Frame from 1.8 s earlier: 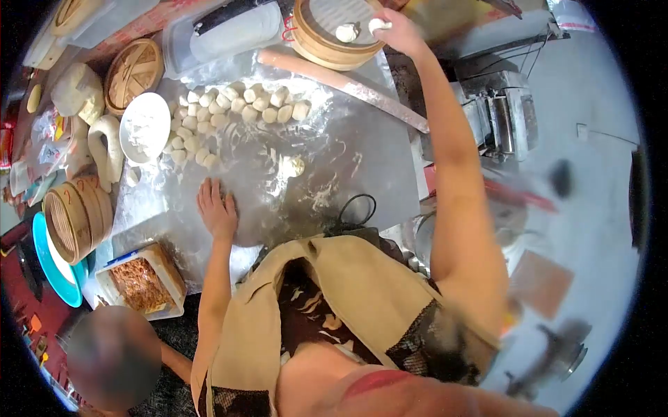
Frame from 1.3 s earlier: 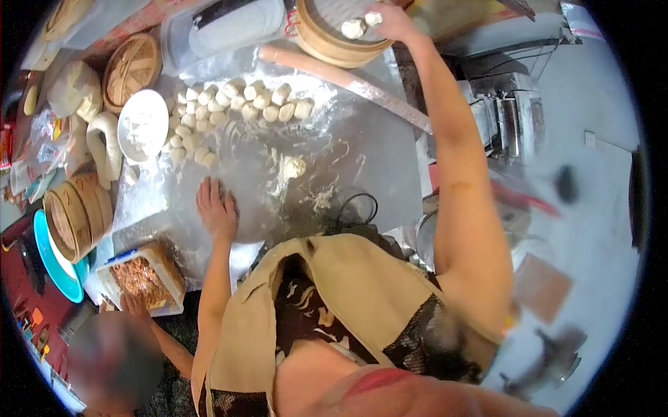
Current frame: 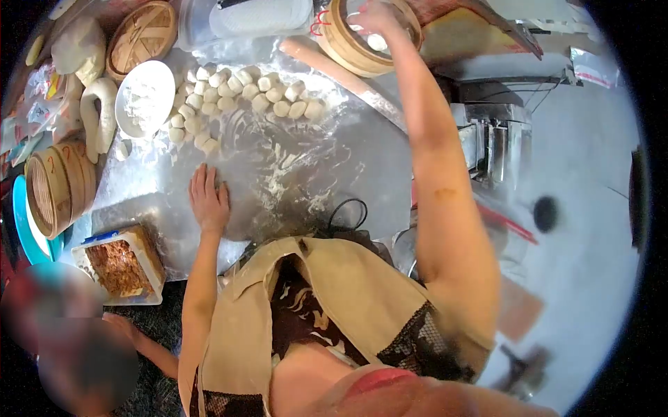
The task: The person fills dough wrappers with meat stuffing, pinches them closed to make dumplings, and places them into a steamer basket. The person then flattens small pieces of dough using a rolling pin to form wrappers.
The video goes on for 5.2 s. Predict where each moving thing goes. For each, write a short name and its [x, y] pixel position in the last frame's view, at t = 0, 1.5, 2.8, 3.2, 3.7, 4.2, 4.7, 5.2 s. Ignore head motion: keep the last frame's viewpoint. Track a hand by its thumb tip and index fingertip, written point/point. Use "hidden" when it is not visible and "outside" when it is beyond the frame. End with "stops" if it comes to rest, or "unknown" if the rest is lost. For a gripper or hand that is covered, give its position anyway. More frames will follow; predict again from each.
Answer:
long wooden rolling pin: [350, 81] [323, 184] [318, 202] [318, 202] [318, 202] [323, 189] [295, 177] [298, 195]
round white dough piece: hidden [219, 141] hidden [227, 163] [252, 182] [275, 198] [264, 182] [240, 199]
left hand: [221, 186]/[212, 168] [224, 153]/[216, 133] [220, 125]/[191, 117] [213, 131]/[191, 119] [249, 149]/[232, 130] [272, 195]/[268, 187] [259, 193]/[253, 188] [236, 204]/[233, 198]
right hand: [343, 18]/[352, 17] [346, 194]/[341, 177] [281, 134]/[296, 106] [302, 131]/[320, 108] [288, 201]/[286, 179] [297, 195]/[304, 191] [274, 173]/[283, 165] [268, 209]/[277, 200]

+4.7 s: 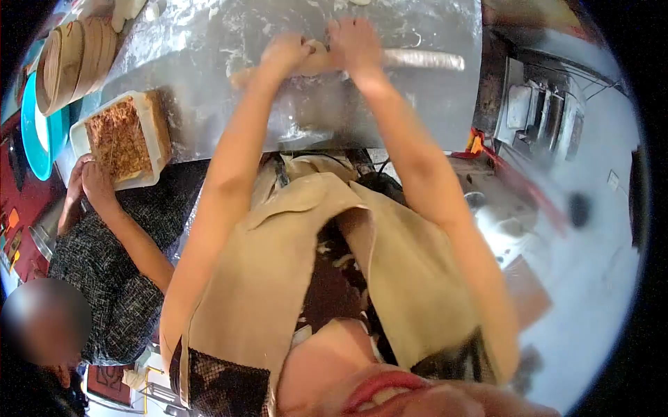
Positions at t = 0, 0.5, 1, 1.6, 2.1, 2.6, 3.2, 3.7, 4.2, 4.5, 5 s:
long wooden rolling pin: [350, 60] [350, 79] [344, 37] [341, 46] [333, 37] [328, 68] [370, 68] [376, 71] [371, 72] [366, 46] [361, 62]
round white dough piece: [316, 49] [282, 65] [281, 42] [278, 49] [263, 40] [254, 59] [173, 30] stops
round white dough piece: hidden hidden hidden hidden hidden hidden outside [262, 11] [310, 37] [311, 45] [311, 58]
left hand: [309, 54]/[301, 52] [277, 64]/[275, 61] [273, 42]/[264, 41] [267, 46]/[265, 42] [246, 30]/[242, 30] [240, 60]/[232, 58] outside outside [301, 28]/[299, 26] [331, 36]/[332, 31] [305, 51]/[295, 51]
right hand: [331, 37]/[342, 33] [317, 72]/[329, 66] [299, 25]/[309, 14] [292, 26]/[302, 16] [281, 13]/[288, 4] [280, 50]/[285, 38] [353, 64]/[359, 56] [356, 68]/[362, 56] [357, 62]/[364, 57] [343, 27]/[352, 21] [325, 41]/[334, 35]

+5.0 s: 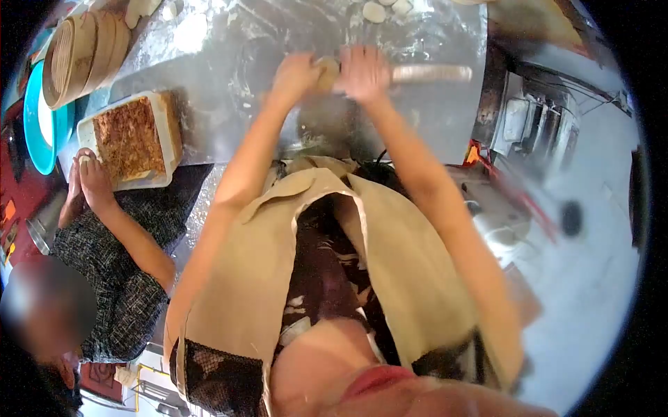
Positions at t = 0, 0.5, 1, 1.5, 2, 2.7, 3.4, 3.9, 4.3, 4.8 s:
long wooden rolling pin: [371, 76] [361, 68] [353, 72] [336, 50] [361, 81] [394, 77] [373, 79] [360, 45] [356, 56] [388, 95]
round white dough piece: [374, 13] [374, 13] [374, 13] [374, 13] [374, 13] [343, 59] [308, 68] [305, 50] [284, 55] hidden
round white dough piece: [327, 72] [299, 69] [286, 76] [270, 66] [204, 59] stops
left hand: [322, 64]/[311, 64] [289, 56]/[285, 56] [277, 70]/[274, 67] [266, 60]/[260, 59] [253, 43]/[237, 34] [344, 52]/[337, 47] [303, 55]/[297, 53] [298, 49]/[290, 45] [266, 41]/[262, 41] [275, 46]/[264, 34]
right hand: [341, 56]/[350, 51] [322, 62]/[333, 54] [318, 62]/[325, 56] [295, 40]/[303, 31] [338, 73]/[350, 68] [369, 61]/[378, 61] [344, 56]/[354, 55] [325, 11]/[333, 10] [323, 34]/[328, 24] [367, 90]/[374, 89]

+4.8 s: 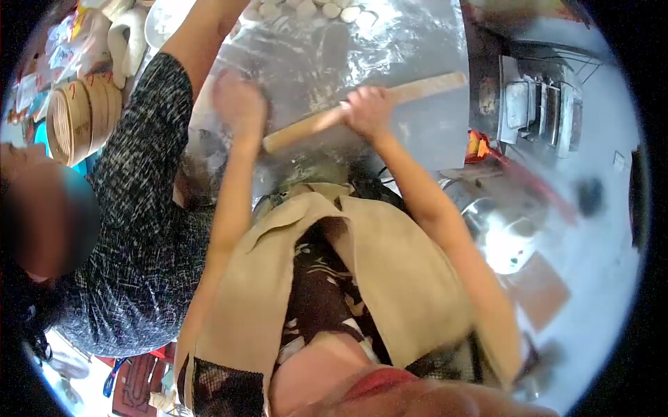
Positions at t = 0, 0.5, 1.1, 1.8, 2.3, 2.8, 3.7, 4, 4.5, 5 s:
long wooden rolling pin: [363, 106] [403, 83] [397, 86] [367, 93] [367, 93] [367, 93] [367, 93] [367, 93] [367, 93] [362, 99]
round white dough piece: [365, 20] [351, 38] [327, 48] [301, 60] [329, 48] [358, 16] [308, 39] hidden hidden hidden
left hand: [250, 80]/[238, 71] [346, 46]/[359, 30] [322, 37]/[301, 17] [282, 23]/[309, 34] [311, 10]/[318, 6] [355, 20]/[342, 0] [281, 20]/[257, 2] [267, 48]/[252, 27] [260, 32]/[239, 18] [284, 57]/[260, 38]
right hand: [345, 104]/[353, 102] [379, 79]/[385, 77] [372, 84]/[378, 79] [332, 78]/[343, 73] [330, 50]/[322, 47] [361, 2]/outside [322, 6]/outside [323, 23]/[326, 5] [282, 42]/[276, 17] [350, 96]/[353, 81]

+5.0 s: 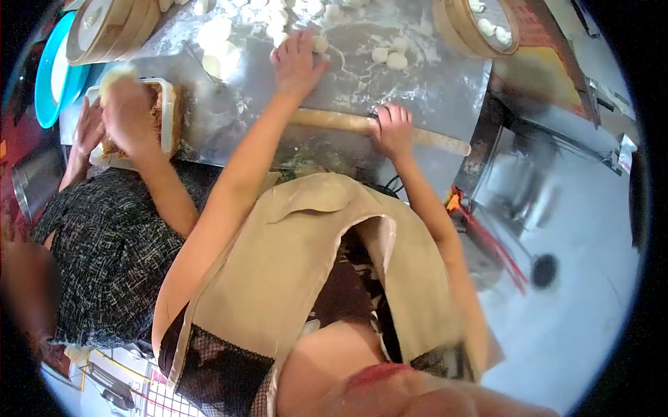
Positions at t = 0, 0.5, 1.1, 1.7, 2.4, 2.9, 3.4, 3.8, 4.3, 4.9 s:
long wooden rolling pin: [381, 128] [371, 126] [371, 126] [371, 126] [371, 126] [371, 126] [384, 121] [377, 122] [366, 102] [363, 112]
round white dough piece: hidden hidden hidden hidden [313, 56] [309, 56] [329, 54] [340, 99] [334, 89] [314, 97]
left hand: [327, 61]/[314, 33] [316, 73]/[312, 50] [313, 71]/[313, 59] [329, 86]/[333, 68] [318, 56]/[307, 31] [308, 48]/[304, 32] [332, 67]/[331, 48] [346, 91]/[339, 75] [327, 81]/[322, 75] [302, 91]/[299, 88]
right hand: [370, 121]/[378, 108] [325, 76]/[326, 59] [351, 79]/[346, 70] [366, 85]/[367, 74] [350, 78]/[357, 56] [378, 72]/[379, 60] [371, 111]/[375, 108] [372, 113]/[380, 114] [362, 75]/[375, 78] [346, 86]/[360, 86]

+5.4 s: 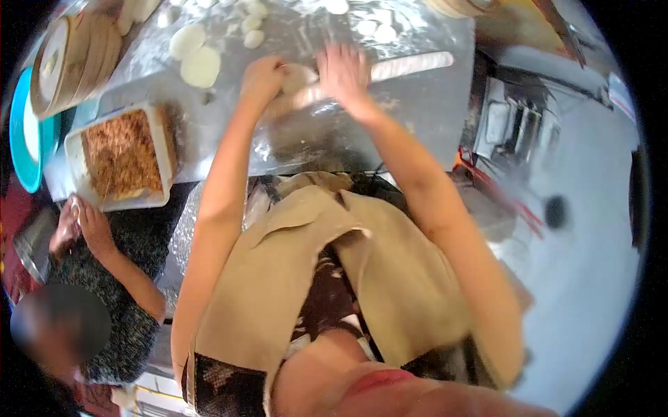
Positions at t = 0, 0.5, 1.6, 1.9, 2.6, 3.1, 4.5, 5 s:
long wooden rolling pin: [360, 76] [373, 102] [385, 76] [377, 85] [403, 83] [398, 82] [383, 111] [381, 113]
round white dough piece: [297, 77] [310, 59] [333, 71] [314, 80] [231, 73] stops
round white dough piece: hidden hidden hidden hidden hidden [335, 80] [302, 88] [298, 88]
left hand: [288, 72]/[287, 69] [309, 56]/[306, 55] [325, 67]/[320, 64] [305, 77]/[298, 77] [356, 65]/[356, 56] [326, 73]/[322, 71] [297, 89]/[293, 77] [292, 90]/[289, 81]
right hand: [320, 59]/[333, 50] [347, 97]/[356, 93] [354, 47]/[364, 45] [348, 60]/[358, 61] [371, 54]/[375, 58] [361, 78]/[369, 77] [363, 96]/[367, 96] [361, 100]/[366, 99]

